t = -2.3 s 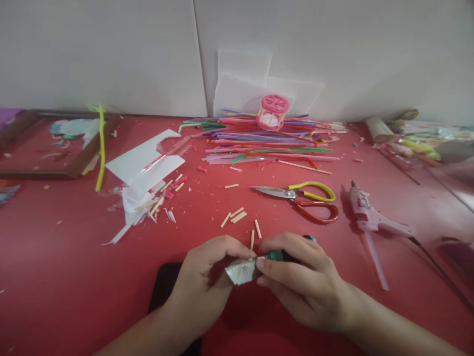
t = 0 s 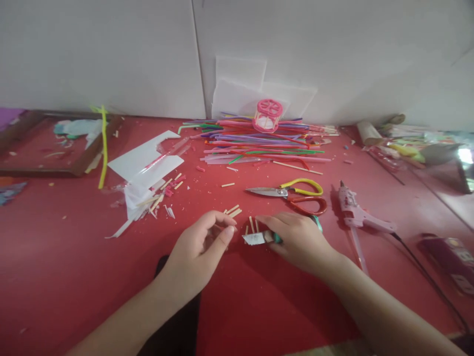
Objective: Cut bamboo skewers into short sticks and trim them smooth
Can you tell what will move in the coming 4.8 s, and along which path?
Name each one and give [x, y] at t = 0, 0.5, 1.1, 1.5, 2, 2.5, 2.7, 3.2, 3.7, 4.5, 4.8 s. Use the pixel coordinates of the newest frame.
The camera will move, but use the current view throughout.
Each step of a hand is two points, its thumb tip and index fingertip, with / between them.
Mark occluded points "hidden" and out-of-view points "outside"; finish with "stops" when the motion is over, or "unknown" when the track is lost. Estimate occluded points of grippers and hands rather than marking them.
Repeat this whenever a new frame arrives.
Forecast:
green and black utility knife: [276, 237] [284, 230] [277, 240] [296, 263] [281, 271] [284, 273] [284, 273] [283, 272] [283, 271] [283, 235] [287, 227]
short bamboo stick: [257, 225] [257, 229] [258, 229] [264, 245] [251, 258] [253, 259] [253, 259] [253, 261] [254, 263] [260, 221] [256, 222]
short bamboo stick: [236, 214] [241, 219] [248, 227] [252, 232] [249, 255] [251, 257] [250, 258] [250, 259] [251, 262] [231, 235] [233, 236]
left hand: [232, 229]/[234, 229] [235, 214]/[232, 219] [221, 222]/[235, 229] [248, 232]/[257, 229] [256, 249]/[260, 248] [256, 255]/[251, 236] [253, 256]/[247, 233] [258, 256]/[246, 232] [259, 259]/[246, 236] [237, 231]/[231, 230] [237, 233]/[236, 230]
right hand: [271, 235]/[260, 224] [279, 225]/[269, 216] [274, 239]/[262, 227] [267, 254]/[265, 231] [254, 270]/[250, 242] [255, 272]/[252, 245] [256, 272]/[252, 244] [254, 278]/[252, 243] [256, 277]/[252, 246] [279, 232]/[260, 213] [264, 235]/[267, 202]

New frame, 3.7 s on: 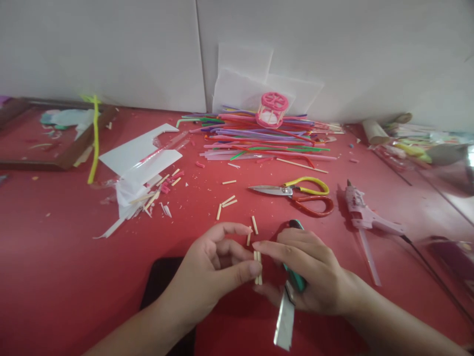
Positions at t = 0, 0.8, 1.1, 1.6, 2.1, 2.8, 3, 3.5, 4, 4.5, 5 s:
green and black utility knife: [293, 279] [288, 236] [295, 228] [273, 257] [274, 256] [275, 261] [276, 258] [276, 262] [307, 230] [274, 261] [278, 265]
short bamboo stick: [260, 269] [262, 221] stops
short bamboo stick: [256, 268] [233, 236] [236, 238] [251, 253] [252, 255] [253, 259] [254, 259] [254, 264] [251, 264] [250, 261] [252, 269]
left hand: [265, 264]/[249, 237] [240, 233]/[233, 231] [240, 235]/[239, 231] [236, 261]/[256, 257] [235, 259]/[263, 256] [243, 262]/[262, 265] [239, 263]/[262, 263] [243, 260]/[256, 268] [243, 259]/[254, 267] [231, 260]/[253, 264] [242, 264]/[252, 284]
right hand: [261, 285]/[257, 249] [283, 233]/[263, 212] [269, 237]/[273, 201] [269, 266]/[263, 273] [271, 269]/[267, 276] [274, 279]/[270, 288] [272, 273]/[270, 280] [275, 276]/[270, 290] [296, 231]/[297, 234] [274, 276]/[268, 288] [275, 289]/[268, 299]

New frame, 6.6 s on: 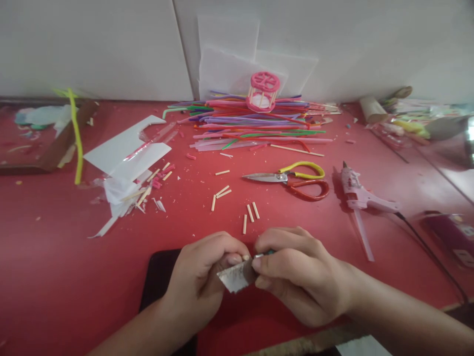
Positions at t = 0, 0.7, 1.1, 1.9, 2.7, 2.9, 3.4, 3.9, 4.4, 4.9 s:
green and black utility knife: [266, 256] [290, 219] [288, 219] [280, 263] [282, 239] [276, 236] [266, 235] [264, 239] stops
short bamboo stick: [245, 258] [234, 241] [236, 242] [253, 252] [242, 236] [238, 232] [237, 232] [237, 236] stops
left hand: [237, 250]/[244, 275] [233, 236]/[241, 240] [237, 233]/[236, 233] [249, 244]/[249, 240] [246, 241]/[246, 235] [242, 239]/[241, 230] [231, 243]/[239, 236] [223, 246]/[239, 242] [218, 251]/[239, 243] [221, 251]/[239, 243]
right hand: [265, 278]/[261, 284] [279, 222]/[278, 224] [277, 223]/[277, 223] [270, 257]/[260, 260] [271, 247]/[271, 228] [264, 242]/[260, 226] [264, 247]/[245, 246] [270, 249]/[246, 254] stops

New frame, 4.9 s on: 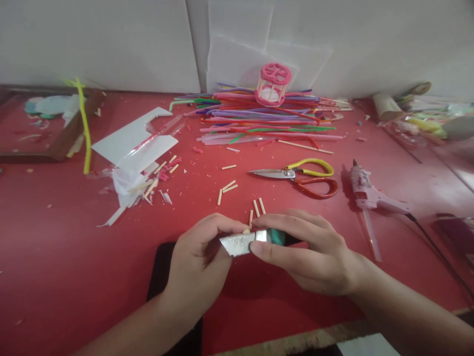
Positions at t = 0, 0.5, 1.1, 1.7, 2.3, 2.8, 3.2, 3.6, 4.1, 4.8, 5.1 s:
green and black utility knife: [273, 237] [274, 241] [278, 248] [282, 238] [275, 245] [276, 249] [307, 213] [277, 240] [276, 242] stops
short bamboo stick: [246, 232] [247, 237] [247, 246] [247, 242] [247, 239] [247, 245] [243, 238] [244, 237] [244, 239] stops
left hand: [227, 244]/[247, 237] [235, 237]/[249, 244] [240, 242]/[252, 254] [237, 237]/[251, 243] [235, 241]/[251, 250] [238, 239]/[250, 255] [238, 233]/[248, 246] [230, 238]/[244, 252] [233, 237]/[243, 253] [237, 241]/[246, 258] [238, 241]/[249, 255]
right hand: [278, 244]/[253, 250] [277, 250]/[253, 255] [281, 258]/[254, 264] [286, 249]/[259, 254] [280, 255]/[252, 258] [281, 260]/[250, 268] [296, 216]/[288, 209] [284, 250]/[255, 255] [283, 254]/[254, 261] stops

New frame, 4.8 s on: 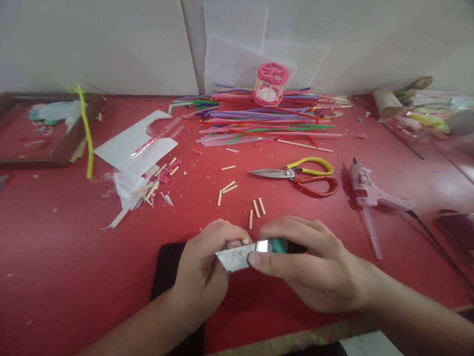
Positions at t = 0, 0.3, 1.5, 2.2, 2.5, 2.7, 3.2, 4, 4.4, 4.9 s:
green and black utility knife: [274, 245] [274, 245] [275, 245] [274, 250] [303, 197] [294, 211] [274, 241] stops
short bamboo stick: [245, 241] [246, 241] [245, 241] [243, 249] [255, 291] [242, 248] [244, 235] [248, 237] stops
left hand: [236, 241]/[246, 258] [237, 242]/[248, 255] [234, 241]/[248, 252] [233, 243]/[245, 261] [240, 262]/[251, 291] [233, 240]/[247, 253] [230, 247]/[249, 240] [230, 247]/[253, 237] [229, 244]/[258, 238] [243, 240]/[259, 233]
right hand: [282, 255]/[252, 262] [282, 252]/[252, 260] [280, 255]/[250, 261] [281, 262]/[251, 275] [297, 212]/[280, 210] [289, 221]/[277, 213] [281, 251]/[252, 256] stops

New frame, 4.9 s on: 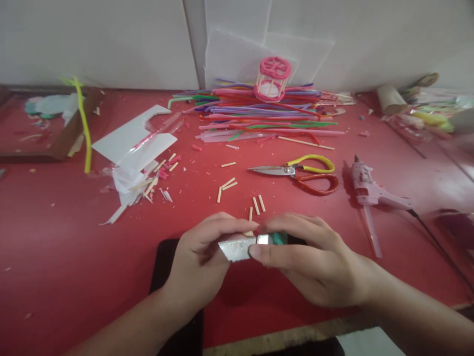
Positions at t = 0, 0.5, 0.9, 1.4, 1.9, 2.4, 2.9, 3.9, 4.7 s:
green and black utility knife: [275, 239] [296, 205] [305, 252] [291, 255] [302, 244] [298, 237] [297, 241] [294, 252] [296, 256]
short bamboo stick: [249, 233] [237, 224] [247, 226] [257, 243] [268, 231] [267, 223] [265, 225] [261, 240] [261, 242]
short bamboo stick: [230, 185] [230, 185] [230, 185] [230, 185] [230, 185] hidden hidden [257, 239] [258, 241]
left hand: [242, 237]/[258, 230] [238, 218]/[240, 206] [249, 225]/[247, 210] [262, 241]/[257, 216] [211, 186]/[212, 182] [232, 185]/[237, 185] [259, 201]/[264, 205] [261, 234]/[250, 220] [261, 236]/[250, 222]
right hand: [282, 249]/[254, 254] [285, 210]/[278, 191] [265, 248]/[262, 225] [259, 263]/[257, 229] [269, 244]/[269, 219] [269, 234]/[268, 210] [270, 235]/[265, 212] [262, 255]/[257, 224] [263, 260]/[256, 226]

